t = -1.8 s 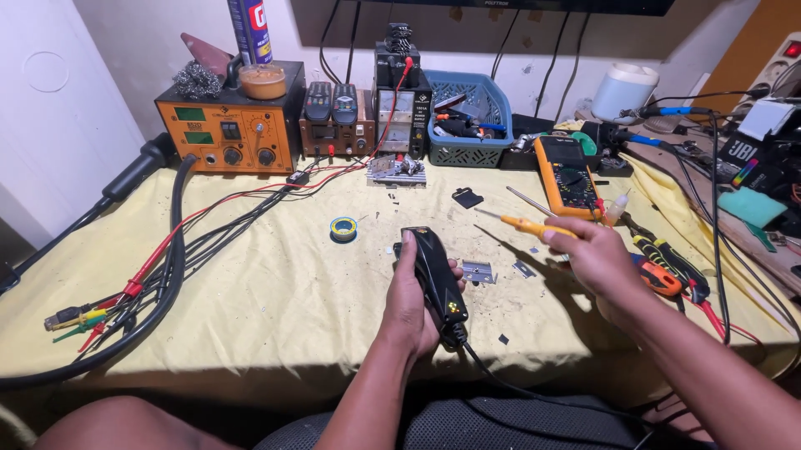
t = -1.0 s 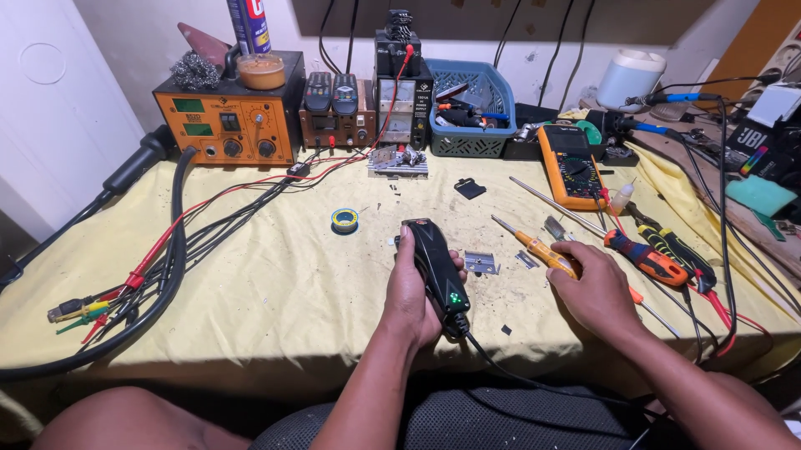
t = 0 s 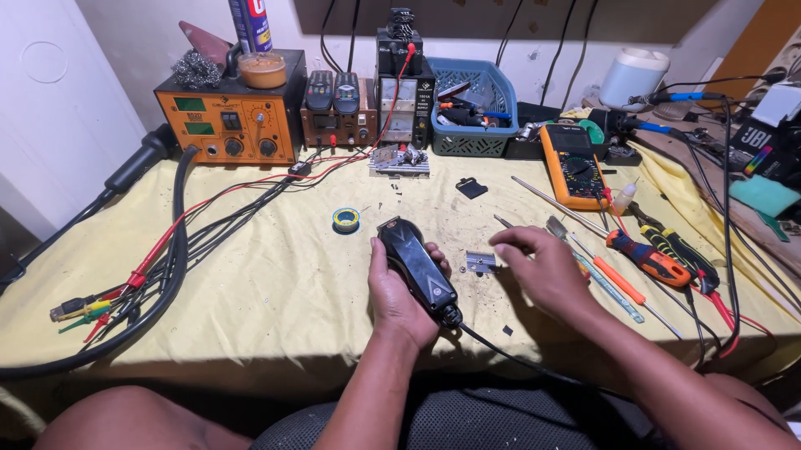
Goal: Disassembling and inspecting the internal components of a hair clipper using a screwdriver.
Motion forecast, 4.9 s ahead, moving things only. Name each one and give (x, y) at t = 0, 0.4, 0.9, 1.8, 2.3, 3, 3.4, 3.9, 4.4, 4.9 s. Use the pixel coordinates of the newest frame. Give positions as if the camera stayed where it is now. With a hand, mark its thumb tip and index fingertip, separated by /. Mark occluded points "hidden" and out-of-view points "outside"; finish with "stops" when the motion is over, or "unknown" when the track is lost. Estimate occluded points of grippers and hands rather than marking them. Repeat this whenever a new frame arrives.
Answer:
yellow-orange handled screwdriver: (516, 230) (516, 230) (516, 230) (516, 230) (516, 230) (516, 230) (516, 230) (549, 246) (574, 235) (553, 252)
left hand: (374, 234)/(422, 237) (385, 233)/(427, 240) (396, 231)/(434, 241) (402, 227)/(426, 239) (402, 227)/(424, 239) (399, 227)/(429, 238) (406, 227)/(425, 240) (407, 226)/(429, 242) (392, 227)/(439, 244) (393, 228)/(438, 244)
right hand: (502, 249)/(490, 240) (449, 258)/(439, 255) (464, 240)/(462, 237) (456, 300)/(452, 294) (457, 299)/(452, 298) (462, 306)/(452, 301) (531, 264)/(527, 250) (562, 250)/(562, 244) (606, 193)/(603, 193) (577, 214)/(571, 212)

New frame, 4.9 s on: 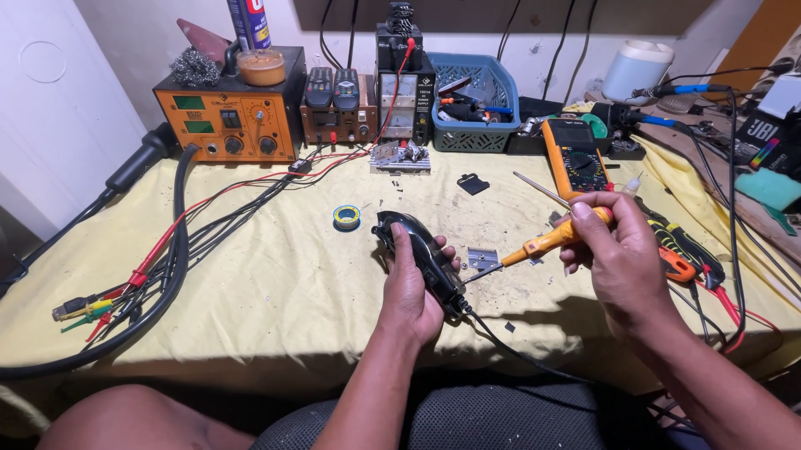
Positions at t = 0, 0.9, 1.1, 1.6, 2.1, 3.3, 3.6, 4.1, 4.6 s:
yellow-orange handled screwdriver: (548, 241) (548, 246) (544, 237) (541, 243) (537, 252) (542, 257) (544, 258) (537, 259) (537, 262)
left hand: (392, 223)/(438, 239) (395, 223)/(430, 237) (401, 221)/(427, 236) (400, 223)/(421, 236) stops
right hand: (578, 207)/(572, 206) (574, 215)/(568, 219) (545, 197)/(545, 201) (573, 211)/(550, 220) (537, 197)/(547, 243) (550, 213)/(544, 234) (551, 216)/(547, 233) (558, 218)/(550, 241) (547, 233)/(547, 255)

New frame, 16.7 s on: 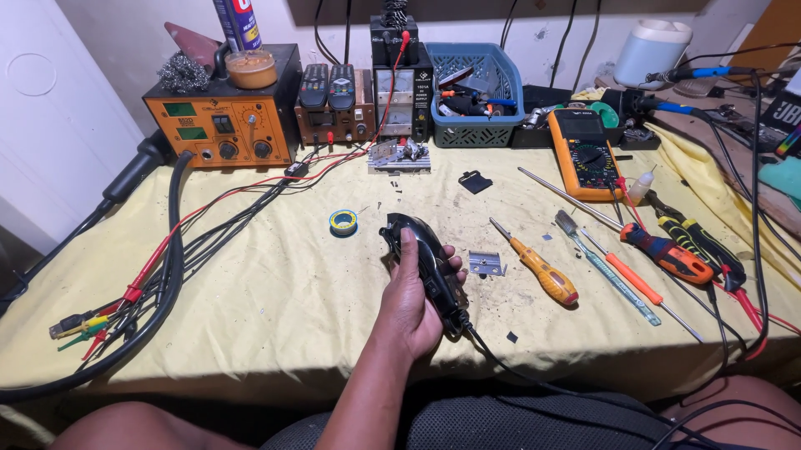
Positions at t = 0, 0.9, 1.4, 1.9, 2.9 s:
left hand: (410, 235)/(434, 250) (407, 235)/(435, 249) (402, 229)/(437, 243) (394, 228)/(447, 249) (415, 227)/(458, 239)

